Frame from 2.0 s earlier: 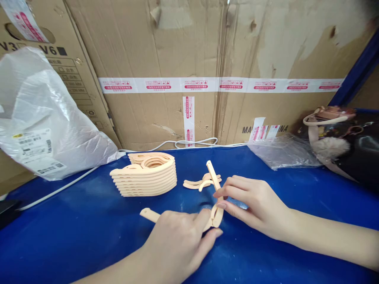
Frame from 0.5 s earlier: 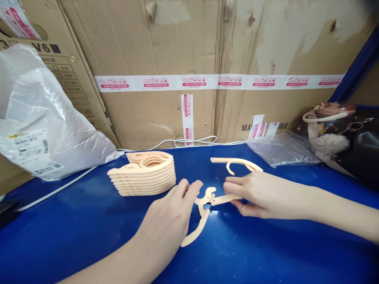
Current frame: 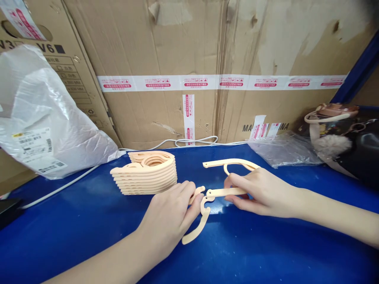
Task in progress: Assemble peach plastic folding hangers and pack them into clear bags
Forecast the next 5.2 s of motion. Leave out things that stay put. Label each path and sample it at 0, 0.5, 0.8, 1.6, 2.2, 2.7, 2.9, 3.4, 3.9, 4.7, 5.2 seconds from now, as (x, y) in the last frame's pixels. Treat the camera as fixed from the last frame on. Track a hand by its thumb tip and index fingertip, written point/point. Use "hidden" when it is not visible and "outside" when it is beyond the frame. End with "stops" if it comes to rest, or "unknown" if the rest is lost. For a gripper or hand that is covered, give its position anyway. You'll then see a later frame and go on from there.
peach folding hanger: (240, 175) (236, 175) (235, 177) (230, 185) (226, 186) (227, 189) (226, 186) (230, 190) (230, 191) (224, 189) (223, 205)
peach hanger extension arm: (203, 213) (205, 212) (205, 203) (200, 220) (206, 200) (208, 199) (210, 196) (203, 197) (205, 188) (212, 194) hidden
left hand: (200, 194)/(192, 208) (204, 199)/(199, 220) (210, 209)/(202, 217) (207, 206)/(193, 212) (206, 209)/(196, 216) (211, 213)/(202, 216) (209, 214)/(211, 202) (201, 222)/(201, 228) (201, 213)/(214, 211) (210, 218)/(216, 215) (207, 223)/(225, 224)
right hand: (230, 198)/(226, 193) (230, 204)/(216, 194) (229, 210)/(214, 198) (225, 210)/(214, 207) (223, 214)/(211, 207) (225, 176)/(218, 177) (225, 175)/(219, 177) (230, 169)/(220, 166) (228, 167)/(222, 166) (226, 169)/(223, 166) (222, 190)/(220, 188)

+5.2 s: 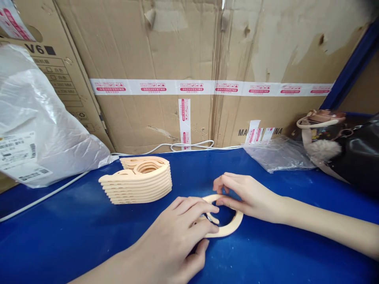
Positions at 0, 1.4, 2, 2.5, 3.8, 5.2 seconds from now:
peach folding hanger: (219, 215) (205, 237) (202, 231) (211, 218) (217, 216) (206, 239)
peach hanger extension arm: hidden (240, 189) (232, 201) (227, 206) hidden hidden
left hand: (203, 236)/(221, 237) (193, 220)/(200, 214) (201, 215)/(204, 212) (212, 228)/(211, 231) (211, 227)/(223, 224) (202, 207)/(200, 186)
right hand: (218, 199)/(217, 196) (221, 171)/(214, 172) (228, 206)/(219, 205) (227, 204)/(239, 220) (230, 215)/(234, 215) (246, 259)/(220, 251)

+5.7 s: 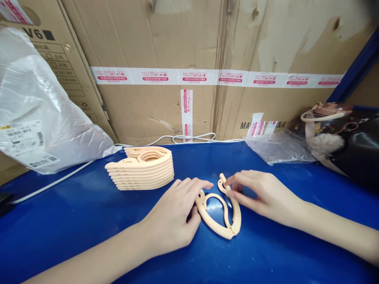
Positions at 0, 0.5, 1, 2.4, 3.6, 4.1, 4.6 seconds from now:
peach folding hanger: (218, 211) (217, 208) (215, 196) (141, 154) stops
left hand: (194, 208)/(214, 191) (217, 232)/(217, 192) (215, 218)/(214, 181) (139, 162)/(146, 138) (128, 147)/(129, 147) (114, 145)/(112, 142) (110, 134)/(118, 140)
right hand: (229, 193)/(227, 190) (227, 191)/(230, 191) (230, 189)/(232, 198) (228, 194)/(217, 182) stops

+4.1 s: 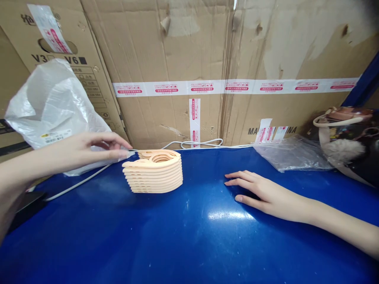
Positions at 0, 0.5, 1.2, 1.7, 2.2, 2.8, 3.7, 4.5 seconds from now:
clear plastic bag: (290, 155) (290, 155) (290, 155) (290, 155) (292, 152) (251, 194) (252, 215) (245, 227)
left hand: (133, 151)/(130, 148) (131, 142)/(135, 147) (157, 148)/(159, 139) (218, 204)/(215, 183) (217, 204)/(215, 184) (201, 196)/(217, 185) (236, 235)/(220, 202) (217, 248)/(213, 191)
right hand: (237, 199)/(225, 187) (237, 200)/(225, 187) (232, 198)/(222, 178) (245, 170)/(244, 161) (279, 153)/(277, 162) (244, 251)/(231, 238) (255, 174)/(256, 177) (233, 222)/(212, 196)

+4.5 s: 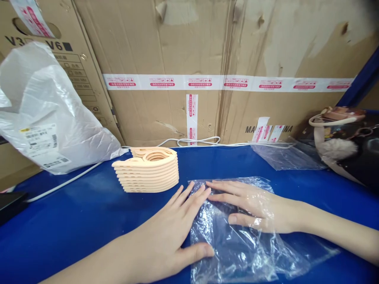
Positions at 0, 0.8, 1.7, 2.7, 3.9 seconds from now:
peach folding hanger: (148, 155) (148, 155) (148, 155) (148, 155) (219, 187)
clear plastic bag: (246, 233) (247, 231) (244, 231) (230, 227) (230, 227)
left hand: (214, 252)/(210, 191) (208, 231)/(203, 189) (218, 269)/(204, 193) unknown

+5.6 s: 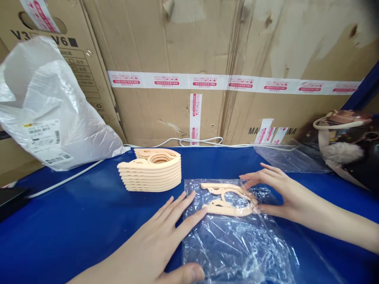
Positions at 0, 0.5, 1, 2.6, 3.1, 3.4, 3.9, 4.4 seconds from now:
peach folding hanger: (228, 199) (216, 195) (213, 194) (212, 191) stops
peach folding hanger: (152, 158) (152, 158) (152, 158) (153, 158) (167, 153) (211, 187) (213, 197) (213, 201)
clear plastic bag: (237, 234) (234, 230) (234, 226) (237, 230) stops
left hand: (204, 273)/(210, 211) (206, 274)/(210, 215) (198, 259)/(208, 215) (141, 160)/(152, 141) (157, 158)/(163, 135) (198, 204)/(208, 162) (200, 214)/(207, 172) (196, 211)/(210, 174)

